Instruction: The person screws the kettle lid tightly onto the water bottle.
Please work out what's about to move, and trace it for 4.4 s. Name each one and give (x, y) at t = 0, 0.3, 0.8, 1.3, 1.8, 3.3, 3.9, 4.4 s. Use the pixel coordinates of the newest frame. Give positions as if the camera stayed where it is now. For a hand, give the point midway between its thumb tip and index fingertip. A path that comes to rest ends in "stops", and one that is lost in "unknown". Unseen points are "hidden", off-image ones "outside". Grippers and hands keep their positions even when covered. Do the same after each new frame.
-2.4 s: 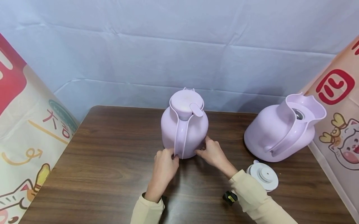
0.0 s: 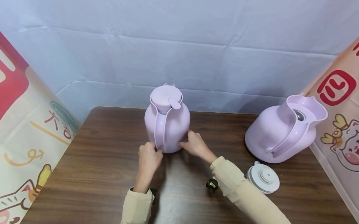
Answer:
lilac thermos jug: (167, 123) (163, 120) (160, 117) (157, 113) (155, 109) stops
left hand: (162, 152) (159, 149) (154, 144) (153, 139) (151, 135) (153, 132) (154, 133) (159, 141)
right hand: (186, 140) (182, 137) (178, 133) (175, 129) (173, 125) (173, 122) (177, 125) (185, 137)

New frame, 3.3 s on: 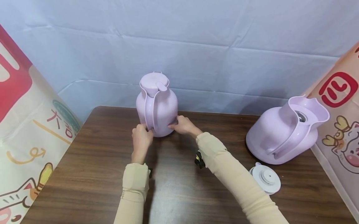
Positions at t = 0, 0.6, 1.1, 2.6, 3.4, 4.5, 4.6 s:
left hand: (154, 132) (156, 133) (161, 141) (180, 154) (192, 160) (201, 163) (201, 164)
right hand: (175, 123) (178, 125) (187, 137) (229, 156) (258, 164) (280, 162) (281, 161)

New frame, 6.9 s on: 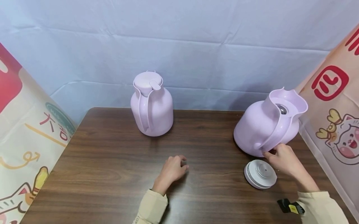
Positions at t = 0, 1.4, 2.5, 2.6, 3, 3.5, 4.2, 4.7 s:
lilac thermos jug: (268, 124) (238, 124) (214, 125) (213, 125) (206, 127) (200, 127) (199, 127) (198, 126)
left hand: (192, 163) (197, 154) (195, 143) (194, 142) (190, 139) (185, 139) stops
right hand: (269, 151) (241, 152) (222, 158) (221, 158) (215, 160) (208, 160) (205, 158) (204, 157)

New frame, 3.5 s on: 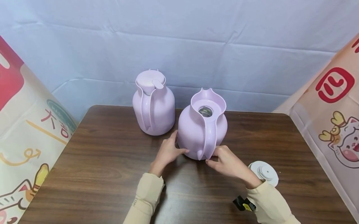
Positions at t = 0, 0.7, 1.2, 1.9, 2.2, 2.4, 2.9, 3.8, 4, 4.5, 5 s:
left hand: (187, 139) (186, 139) (185, 138) (185, 142) (189, 149) (193, 152) (200, 153) stops
right hand: (211, 161) (207, 159) (206, 157) (205, 157) (206, 157) (208, 156) (222, 152) (248, 162) (252, 164) (256, 172) (257, 172)

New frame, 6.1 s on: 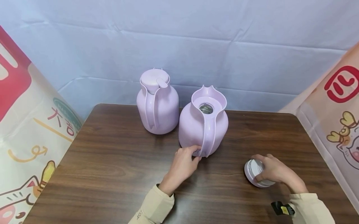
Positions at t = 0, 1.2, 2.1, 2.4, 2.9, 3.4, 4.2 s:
lilac and white screw lid: (260, 172) (259, 161) (256, 140) (255, 135) (256, 123) (254, 116) (245, 101)
right hand: (257, 169) (258, 159) (256, 137) (255, 132) (257, 121) (255, 112) (247, 97)

